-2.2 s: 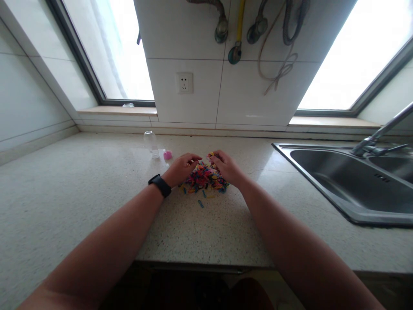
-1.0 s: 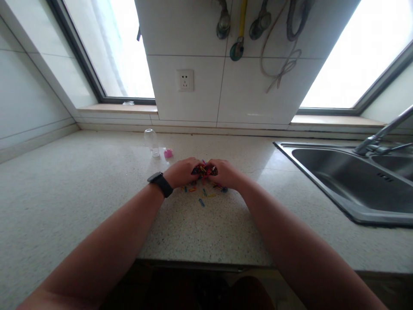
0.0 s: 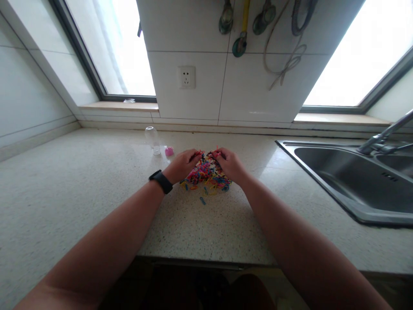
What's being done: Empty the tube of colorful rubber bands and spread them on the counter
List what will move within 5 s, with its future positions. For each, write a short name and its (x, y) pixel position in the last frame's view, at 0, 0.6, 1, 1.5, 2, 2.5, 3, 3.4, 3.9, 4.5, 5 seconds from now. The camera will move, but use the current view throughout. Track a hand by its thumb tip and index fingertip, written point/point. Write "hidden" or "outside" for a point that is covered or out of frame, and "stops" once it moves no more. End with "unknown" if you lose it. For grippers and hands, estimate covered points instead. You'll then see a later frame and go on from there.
left hand: (202, 157)/(199, 161) (201, 162)/(205, 155) (204, 182)/(207, 165) (204, 172)/(206, 167) (202, 157)/(204, 152) (202, 157)/(203, 153) (205, 173)/(205, 162) (205, 186)/(207, 167) (203, 169)/(205, 165) (202, 160)/(206, 156) (201, 159)/(205, 155)
right hand: (214, 154)/(211, 155) (214, 156)/(210, 152) (206, 184)/(205, 165) (209, 173)/(209, 167) (214, 155)/(214, 154) (213, 154)/(214, 154) (208, 173)/(209, 158) (207, 186)/(207, 166) (211, 170)/(211, 166) (213, 155)/(214, 158) (214, 157)/(209, 153)

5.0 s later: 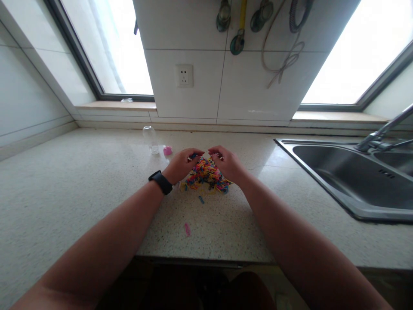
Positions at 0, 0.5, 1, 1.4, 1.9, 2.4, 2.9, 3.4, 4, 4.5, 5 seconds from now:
left hand: (200, 158)/(204, 154) (202, 159)/(205, 154) (201, 158)/(205, 155) (197, 155)/(202, 152) (189, 153)/(195, 152) (184, 162)/(187, 160) (197, 186)/(196, 172) (201, 174)/(200, 168) (196, 160)/(200, 154) (194, 168)/(203, 160) (202, 175)/(204, 167)
right hand: (213, 156)/(208, 152) (218, 159)/(208, 154) (212, 158)/(210, 157) (213, 154)/(209, 155) (194, 240)/(181, 224) (202, 203)/(200, 204) (219, 193)/(215, 165) (214, 176)/(212, 168) (214, 160)/(213, 151) (213, 166)/(210, 159) (208, 177)/(208, 167)

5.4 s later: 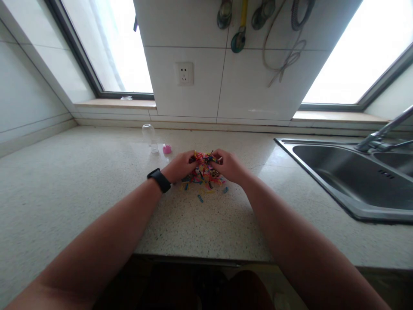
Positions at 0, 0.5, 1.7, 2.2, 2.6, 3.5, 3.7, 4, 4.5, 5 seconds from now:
left hand: (201, 162)/(199, 162) (195, 156)/(197, 155) (203, 171)/(205, 164) (195, 157)/(201, 150) (197, 152)/(200, 148) (201, 175)/(206, 169) (199, 170)/(203, 165) (198, 162)/(204, 155) (195, 150)/(198, 151) (198, 159)/(204, 154)
right hand: (211, 163)/(210, 159) (212, 157)/(209, 154) (211, 171)/(208, 162) (215, 156)/(210, 150) (213, 150)/(210, 148) (206, 179)/(203, 166) (208, 171)/(205, 165) (209, 161)/(206, 157) (214, 151)/(209, 149) (212, 157)/(209, 155)

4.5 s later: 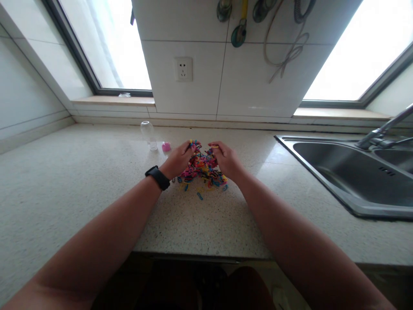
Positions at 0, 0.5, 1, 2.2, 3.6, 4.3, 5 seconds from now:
left hand: (194, 147)/(198, 148) (197, 157)/(203, 152) (195, 156)/(203, 147) (194, 158)/(200, 153) (203, 181)/(204, 158) (200, 158)/(203, 149) (201, 155)/(197, 156)
right hand: (214, 148)/(208, 146) (212, 155)/(208, 152) (212, 157)/(203, 156) (210, 156)/(206, 151) (209, 181)/(206, 164) (206, 157)/(207, 153) (209, 154)/(207, 152)

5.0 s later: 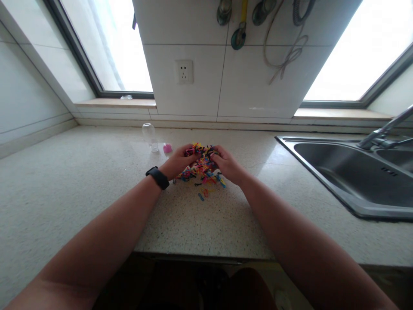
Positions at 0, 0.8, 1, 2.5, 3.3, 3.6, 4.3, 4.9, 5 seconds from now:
pile of colorful rubber bands: (202, 161) (202, 163) (202, 165) (203, 171) (203, 169) (203, 165) (202, 166) stops
left hand: (202, 155)/(198, 157) (198, 161)/(201, 153) (200, 159)/(202, 151) (199, 162)/(207, 157) (198, 176)/(204, 164) (199, 172)/(203, 166) (202, 155)/(202, 156) (199, 149)/(192, 159) (199, 149)/(194, 159)
right hand: (210, 154)/(207, 153) (210, 152)/(210, 155) (211, 152)/(210, 153) (210, 158)/(211, 163) (202, 180)/(202, 164) (206, 173)/(206, 165) (208, 156)/(209, 157) (210, 150)/(212, 157) (211, 149)/(213, 158)

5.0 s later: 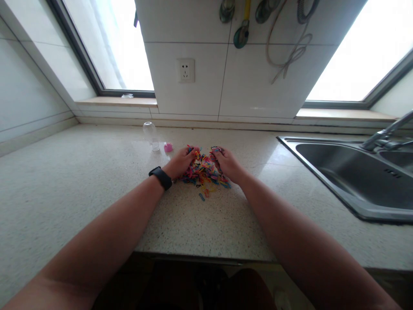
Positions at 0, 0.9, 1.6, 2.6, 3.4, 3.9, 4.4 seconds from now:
pile of colorful rubber bands: (204, 169) (204, 170) (195, 172) (202, 167) stops
left hand: (201, 149)/(195, 159) (202, 155)/(203, 152) (192, 143)/(200, 150) (193, 146)/(199, 153) (203, 181)/(203, 159) (204, 172)/(205, 167) (202, 156)/(203, 153)
right hand: (213, 149)/(214, 158) (214, 154)/(208, 151) (193, 184)/(193, 162) (210, 158)/(204, 151) (206, 172)/(205, 157) (211, 173)/(208, 166) (210, 153)/(210, 152)

